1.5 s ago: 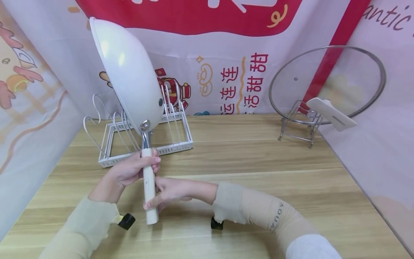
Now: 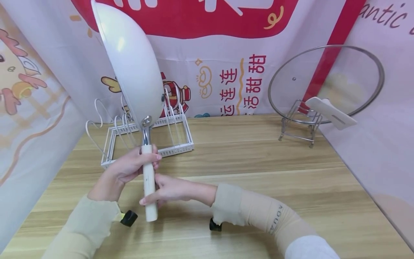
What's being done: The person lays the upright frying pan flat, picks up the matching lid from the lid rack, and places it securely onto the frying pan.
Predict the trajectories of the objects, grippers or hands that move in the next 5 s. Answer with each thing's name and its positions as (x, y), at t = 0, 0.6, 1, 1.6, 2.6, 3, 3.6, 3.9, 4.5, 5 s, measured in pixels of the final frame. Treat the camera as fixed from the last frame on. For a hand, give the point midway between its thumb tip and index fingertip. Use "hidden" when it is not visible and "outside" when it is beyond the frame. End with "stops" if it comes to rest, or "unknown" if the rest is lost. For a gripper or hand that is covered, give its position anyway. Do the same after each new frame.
white frying pan with dark interior: (133, 70) (140, 66) (140, 66) (146, 62) (155, 63) (160, 63) (164, 62) (164, 63) (169, 65) (172, 66)
left hand: (155, 159) (159, 155) (159, 154) (161, 144) (168, 146) (169, 149) (174, 144) (177, 146) (181, 148) (187, 145)
right hand: (140, 195) (144, 194) (144, 194) (145, 193) (149, 190) (150, 190) (153, 189) (158, 189) (164, 190) (171, 188)

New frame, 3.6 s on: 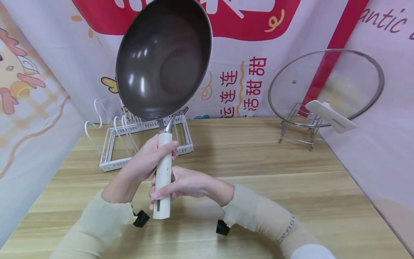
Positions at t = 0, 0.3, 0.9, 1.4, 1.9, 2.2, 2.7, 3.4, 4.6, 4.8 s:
white frying pan with dark interior: (164, 63) (164, 65) (169, 66) (173, 68) (178, 63) (184, 63) (194, 68) (206, 74) (218, 84) (219, 84)
left hand: (174, 146) (177, 148) (180, 150) (187, 147) (191, 147) (197, 149) (204, 152) (214, 154) (225, 158) (226, 157)
right hand: (152, 192) (157, 192) (163, 193) (170, 190) (177, 189) (182, 190) (189, 190) (196, 189) (208, 190) (210, 190)

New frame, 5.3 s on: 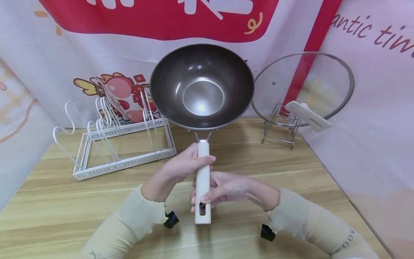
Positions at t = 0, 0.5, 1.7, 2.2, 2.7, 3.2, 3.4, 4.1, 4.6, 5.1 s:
white frying pan with dark interior: (202, 91) (204, 96) (208, 105) (211, 111) (212, 115) (209, 119) (209, 121) (209, 124) (210, 127) (212, 128)
left hand: (210, 162) (211, 164) (212, 172) (214, 178) (212, 179) (211, 180) (210, 180) (210, 181) (210, 183) (210, 184)
right hand: (194, 195) (194, 196) (195, 205) (196, 211) (194, 210) stops

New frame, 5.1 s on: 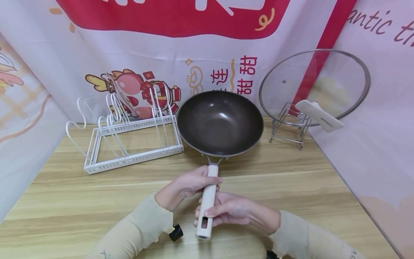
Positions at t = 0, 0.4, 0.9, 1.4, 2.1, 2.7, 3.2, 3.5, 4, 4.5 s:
left hand: (217, 182) (216, 184) (217, 185) (216, 185) (216, 184) (216, 180) (215, 180) (215, 181) (211, 180) (202, 178)
right hand: (199, 210) (199, 211) (199, 212) (197, 211) (197, 208) (197, 208) (198, 212) (201, 213) (210, 212) (222, 193)

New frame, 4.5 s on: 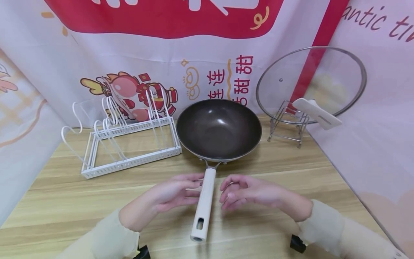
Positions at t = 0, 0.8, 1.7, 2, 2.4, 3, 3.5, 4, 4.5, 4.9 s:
left hand: (200, 179) (193, 162) (235, 119) (244, 114) (254, 107) (260, 107) (264, 109) (269, 111) (277, 119) (274, 113)
right hand: (221, 195) (241, 171) (262, 153) (269, 148) (279, 144) (290, 139) (303, 134) (300, 135) (294, 135) (295, 137)

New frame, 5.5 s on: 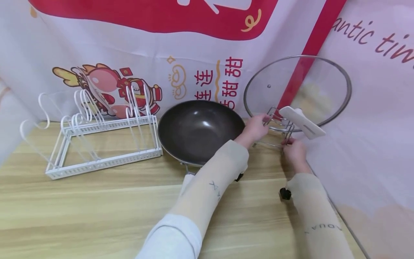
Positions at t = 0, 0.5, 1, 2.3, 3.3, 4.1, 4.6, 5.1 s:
glass lid with white handle: (298, 94) (298, 94) (297, 93) (299, 96) (300, 99) (301, 101) stops
chrome wire lid rack: (274, 131) (275, 130) (275, 130) (275, 133) (275, 136) (274, 138) stops
left hand: (267, 121) (268, 122) (267, 125) (267, 128) (266, 131) (265, 132) stops
right hand: (280, 146) (280, 146) (280, 146) (280, 150) (279, 153) (278, 155) stops

